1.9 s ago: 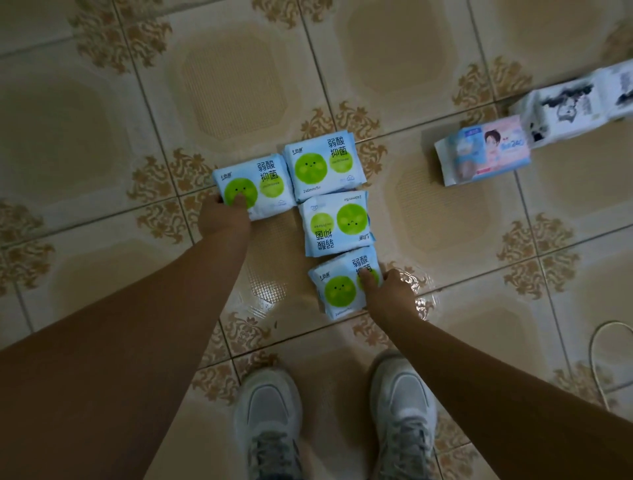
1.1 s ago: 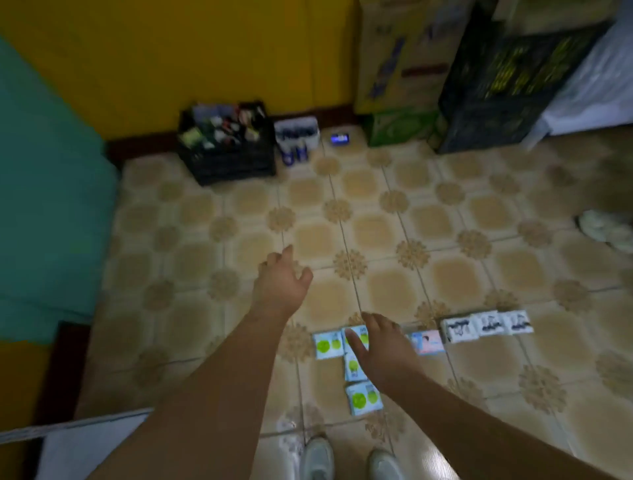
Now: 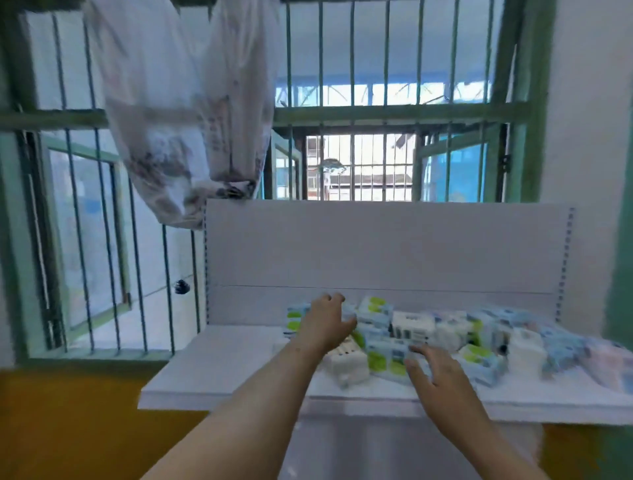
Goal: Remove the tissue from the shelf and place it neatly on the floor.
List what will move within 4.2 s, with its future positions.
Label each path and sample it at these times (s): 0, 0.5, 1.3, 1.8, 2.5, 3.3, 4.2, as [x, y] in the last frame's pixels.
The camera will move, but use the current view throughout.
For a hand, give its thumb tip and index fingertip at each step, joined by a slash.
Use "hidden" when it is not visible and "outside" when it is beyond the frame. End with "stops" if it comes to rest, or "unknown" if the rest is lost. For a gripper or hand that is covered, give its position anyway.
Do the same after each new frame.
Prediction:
white tissue pack with black ink drawing: [301, 354] [301, 354] [302, 350] [349, 362] outside hidden hidden
white tissue pack with yellow-striped label: [346, 362] [333, 352] [342, 352] [392, 382] hidden hidden hidden
left hand: [353, 314]/[340, 298] [294, 321]/[287, 310] [288, 326]/[286, 330] [330, 335]/[329, 338] outside unknown
right hand: [405, 357]/[406, 349] [322, 342]/[344, 320] [323, 360]/[347, 334] [354, 387]/[392, 364] unknown

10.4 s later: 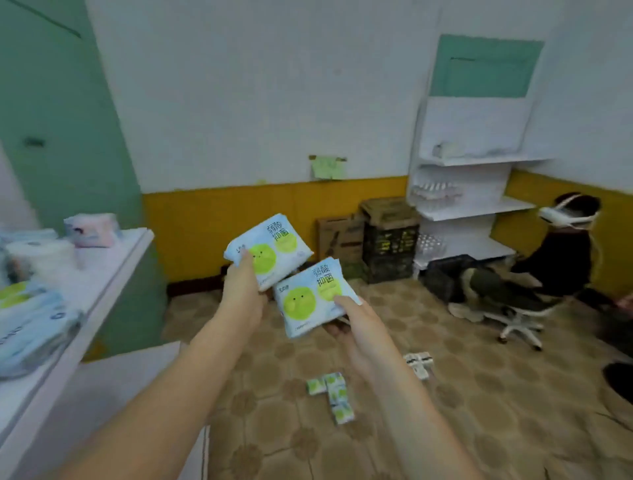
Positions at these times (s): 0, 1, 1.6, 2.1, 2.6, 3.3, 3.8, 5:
blue tissue pack with green smiley: [268, 251] [303, 328] [312, 405] [320, 396] stops
blue tissue pack with green smiley: [315, 296] [344, 332] [337, 417] [327, 418] stops
left hand: [247, 248]/[263, 251] [299, 330]/[299, 333] [307, 410]/[306, 415] [315, 413]/[318, 423] [314, 417]/[315, 424] [259, 251]/[254, 253] [114, 206]/[94, 209] outside
right hand: [334, 299]/[329, 292] [350, 330]/[352, 332] [340, 413]/[344, 416] [333, 419]/[333, 418] [328, 410]/[335, 410] [281, 272]/[281, 268] [199, 214]/[186, 210] outside

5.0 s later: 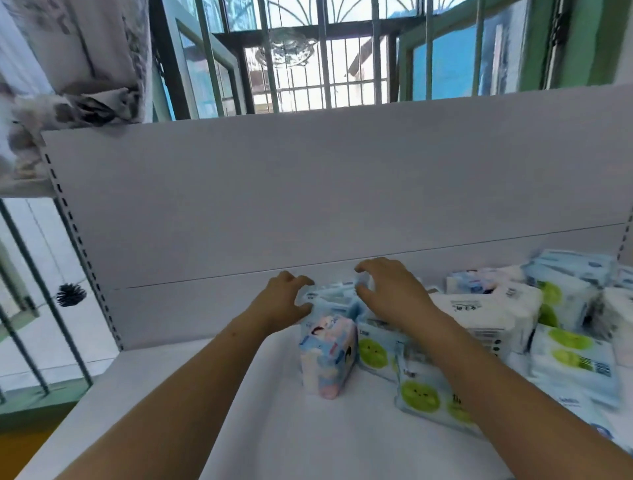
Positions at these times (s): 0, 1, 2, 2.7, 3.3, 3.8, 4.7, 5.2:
light blue ZERO tissue pack: [328, 306] [300, 313] [580, 329] hidden hidden outside outside outside
blue tissue pack with green smiley: [334, 290] [309, 285] outside hidden hidden outside outside outside
left hand: [313, 304]/[312, 280] [301, 315]/[290, 289] [567, 302]/[571, 310] unknown
right hand: [355, 280]/[356, 264] [320, 285]/[325, 269] outside unknown

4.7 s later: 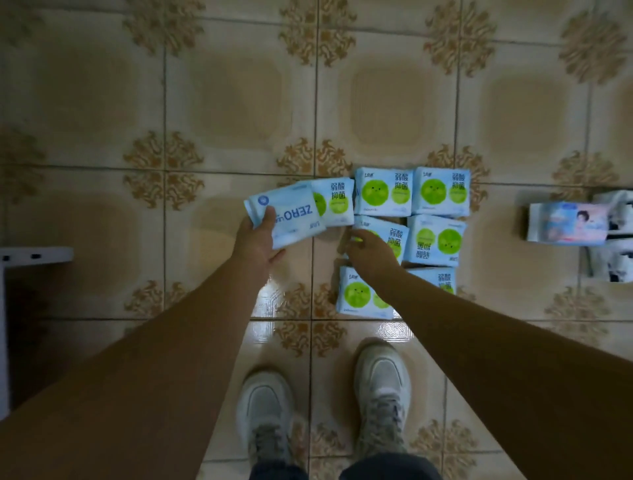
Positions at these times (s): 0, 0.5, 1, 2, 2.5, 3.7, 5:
light blue ZERO tissue pack: [286, 214] [284, 260] [310, 252] [316, 246] stops
blue tissue pack with green smiley: [330, 202] [318, 196] stops
left hand: [274, 206]/[273, 208] [274, 254]/[274, 252] [291, 251]/[289, 249] unknown
right hand: [348, 245]/[346, 231] [324, 241]/[326, 222] [314, 229]/[310, 218] unknown

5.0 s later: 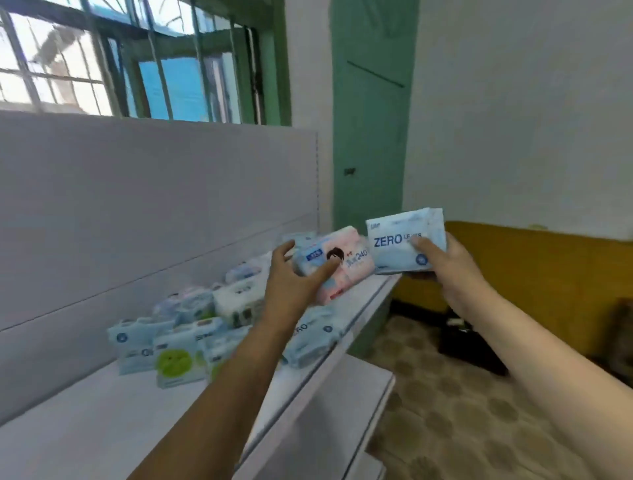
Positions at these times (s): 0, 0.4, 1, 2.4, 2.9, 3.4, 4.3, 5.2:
pink and blue tissue pack: [334, 263] [565, 354] [591, 450] outside outside outside outside hidden
light blue ZERO tissue pack: [407, 240] outside [610, 470] hidden outside outside hidden hidden
left hand: [337, 261]/[297, 240] [552, 341]/[552, 343] [578, 438]/[581, 449] outside outside outside outside outside
right hand: [408, 236]/[411, 230] outside [623, 466]/[626, 473] outside outside outside outside outside

